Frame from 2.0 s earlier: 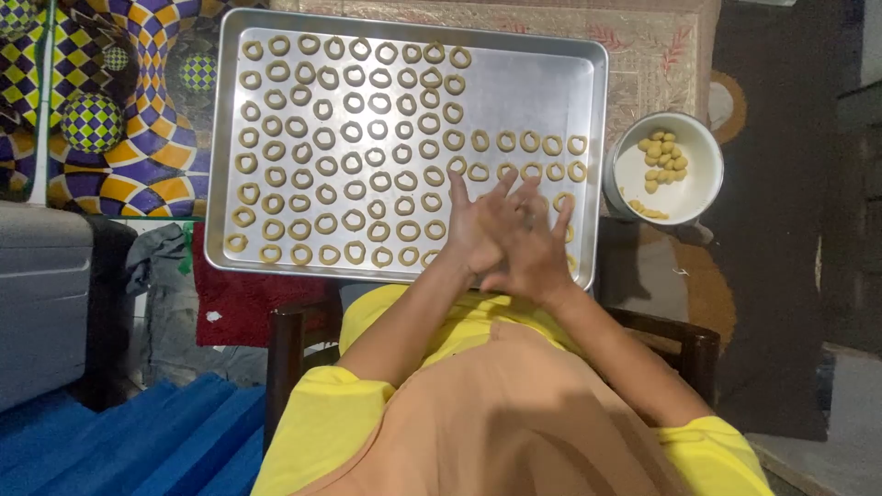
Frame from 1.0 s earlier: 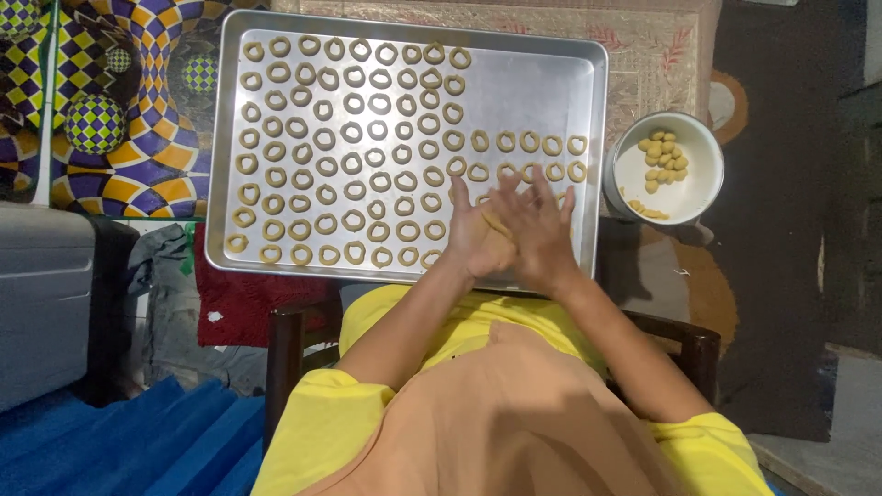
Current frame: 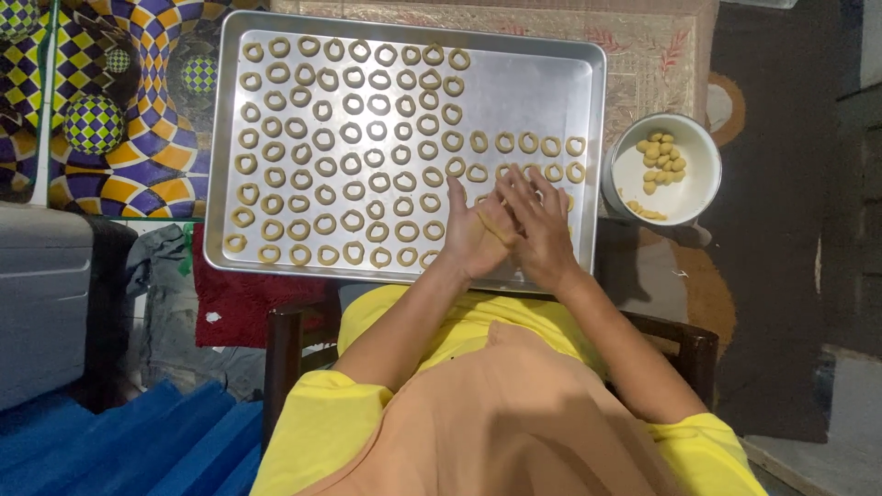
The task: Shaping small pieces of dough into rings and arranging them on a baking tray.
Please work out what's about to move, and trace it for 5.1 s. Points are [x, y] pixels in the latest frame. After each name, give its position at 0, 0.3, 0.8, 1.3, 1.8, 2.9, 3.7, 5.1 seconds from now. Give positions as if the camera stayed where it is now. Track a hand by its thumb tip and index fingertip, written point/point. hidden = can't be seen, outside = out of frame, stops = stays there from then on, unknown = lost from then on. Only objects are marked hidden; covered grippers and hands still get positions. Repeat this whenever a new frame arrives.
small yellow dough piece: [491, 227] [499, 219] [484, 181] [482, 124] [484, 125] [477, 116] stops
small yellow dough piece: hidden hidden hidden hidden hidden hidden [644, 152] [509, 222]
left hand: [446, 177]/[518, 167] [462, 174]/[514, 171] [487, 160]/[489, 155] [472, 110]/[463, 114] [470, 108]/[459, 100] [475, 109]/[472, 101] [490, 125]/[508, 118] [454, 176]/[518, 161]
right hand: [502, 245]/[498, 182] [488, 205]/[496, 198] [483, 199]/[489, 174] [497, 128]/[493, 119] [498, 114]/[508, 118] [552, 111]/[553, 103] [638, 161]/[646, 153] [489, 270]/[517, 195]

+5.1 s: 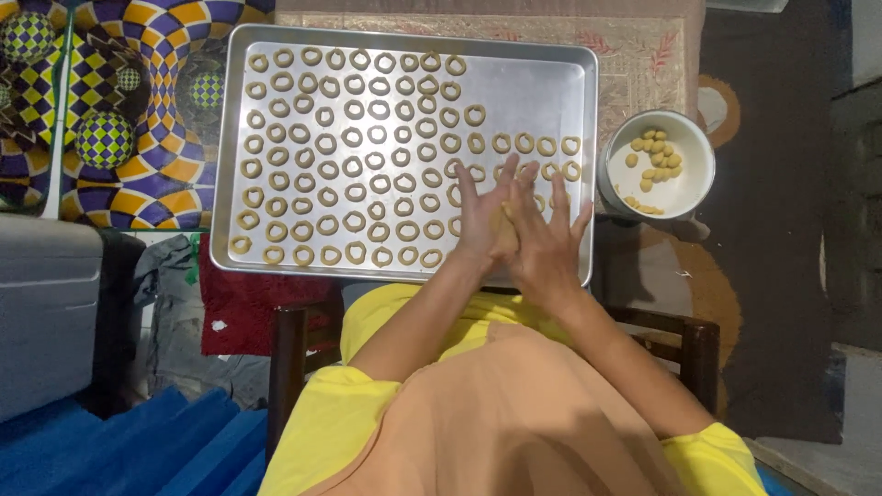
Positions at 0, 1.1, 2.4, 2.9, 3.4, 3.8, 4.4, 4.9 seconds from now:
small yellow dough piece: [507, 211] [498, 211] hidden [508, 216] [490, 213] [499, 214] [513, 216] [516, 215]
left hand: [453, 169]/[515, 154] [447, 156]/[514, 144] [446, 158]/[514, 149] [450, 158]/[525, 154] [446, 161]/[519, 150] [449, 166]/[515, 159] [450, 164]/[520, 159] [457, 165]/[534, 160]
right hand: [488, 256]/[514, 183] [481, 256]/[499, 187] [480, 287]/[489, 207] [494, 249]/[505, 177] [477, 313]/[471, 229] [484, 279]/[489, 206] [480, 298]/[479, 218] [495, 257]/[509, 180]

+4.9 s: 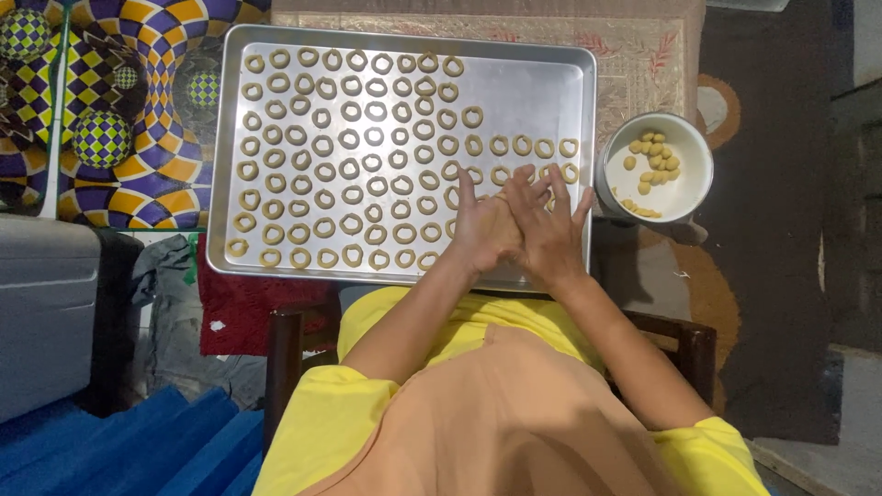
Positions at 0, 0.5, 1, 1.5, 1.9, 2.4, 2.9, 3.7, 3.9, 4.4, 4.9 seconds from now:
small yellow dough piece: [513, 220] [499, 225] [509, 210] [509, 188] [503, 166] [501, 120] stops
left hand: [454, 169]/[531, 165] [449, 166]/[528, 162] [455, 171]/[522, 165] [513, 179]/[513, 172] [499, 155]/[491, 144] [491, 117]/[488, 113] [490, 113]/[487, 112] [476, 103]/[477, 91] [477, 112]/[474, 99] [518, 168]/[519, 157] [454, 166]/[511, 148]
right hand: [492, 262]/[506, 184] [484, 276]/[493, 198] [501, 225]/[521, 181] [523, 180]/[515, 187] [511, 177]/[512, 164] [512, 123]/[507, 120] [509, 119]/[511, 116] [619, 123]/[619, 124] [626, 154]/[617, 151] [644, 152]/[646, 148] [494, 236]/[501, 199]

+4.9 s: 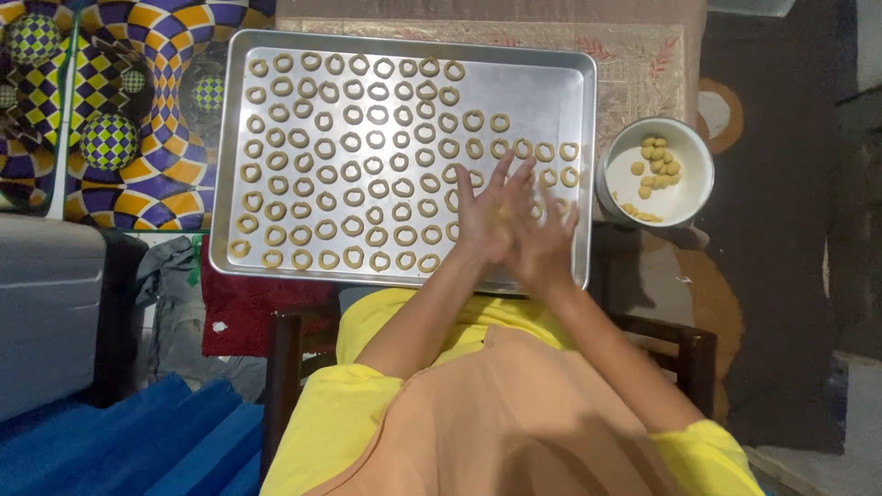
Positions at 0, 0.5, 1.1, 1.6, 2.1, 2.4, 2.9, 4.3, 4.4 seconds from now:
small yellow dough piece: [503, 212] [502, 213] [494, 213] [487, 212] [490, 204] [484, 204] [491, 207] [480, 215] [482, 215]
left hand: [454, 166]/[510, 148] [441, 169]/[500, 147] [422, 164]/[485, 138] [431, 159]/[500, 139] [431, 159]/[498, 139] [430, 156]/[499, 138] [433, 160]/[501, 145] [437, 161]/[506, 156] [441, 165]/[507, 160]
right hand: [494, 236]/[501, 199] [484, 253]/[506, 183] [458, 301]/[471, 214] [470, 262]/[487, 190] [473, 243]/[494, 173] [466, 259]/[485, 182] [476, 241]/[497, 170] [475, 308]/[469, 226] [480, 284]/[482, 205]

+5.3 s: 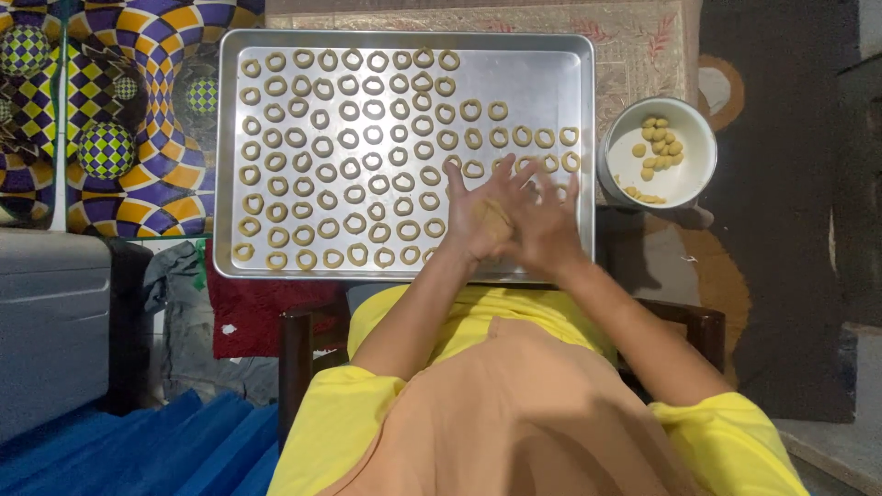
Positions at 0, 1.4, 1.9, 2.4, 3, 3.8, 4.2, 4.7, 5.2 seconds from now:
small yellow dough piece: [496, 209] hidden [505, 209] [518, 184] [515, 142] [523, 114] stops
left hand: [438, 164]/[512, 153] [443, 161]/[510, 153] [453, 163]/[523, 156] [512, 174]/[519, 186] [513, 120]/[505, 128] [512, 102]/[506, 100] [513, 103]/[513, 101] [495, 94]/[495, 78] [506, 152]/[505, 140]
right hand: [486, 260]/[495, 179] [485, 282]/[476, 207] [511, 207]/[517, 165] [518, 165]/[518, 165] [525, 160]/[523, 150] [535, 105]/[542, 108] [524, 104]/[526, 104] [620, 117]/[623, 118] [656, 137]/[660, 131]

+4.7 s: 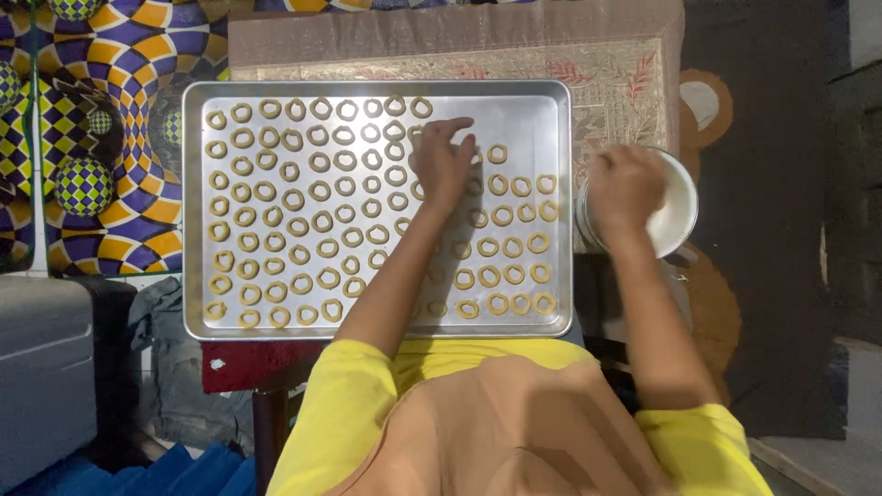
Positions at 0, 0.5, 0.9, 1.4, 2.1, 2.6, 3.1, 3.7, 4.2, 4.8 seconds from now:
small yellow dough piece: hidden [632, 168] [479, 268] [472, 296] [463, 286] [457, 279] [452, 275] stops
left hand: [469, 137]/[469, 122] [480, 206]/[479, 190] [417, 223]/[475, 201] [395, 242]/[461, 210] [384, 236]/[447, 209] [390, 235]/[464, 209] [391, 232]/[462, 202] [381, 217]/[455, 193] [382, 224]/[457, 202] [376, 220]/[450, 200]
right hand: [599, 159]/[601, 160] [637, 174]/[641, 168] [469, 315]/[478, 242] [445, 334]/[467, 272] [436, 376]/[430, 295] [444, 311]/[462, 259] [441, 340]/[450, 258] [435, 346]/[434, 265] [438, 327]/[440, 244] [435, 346]/[433, 257]

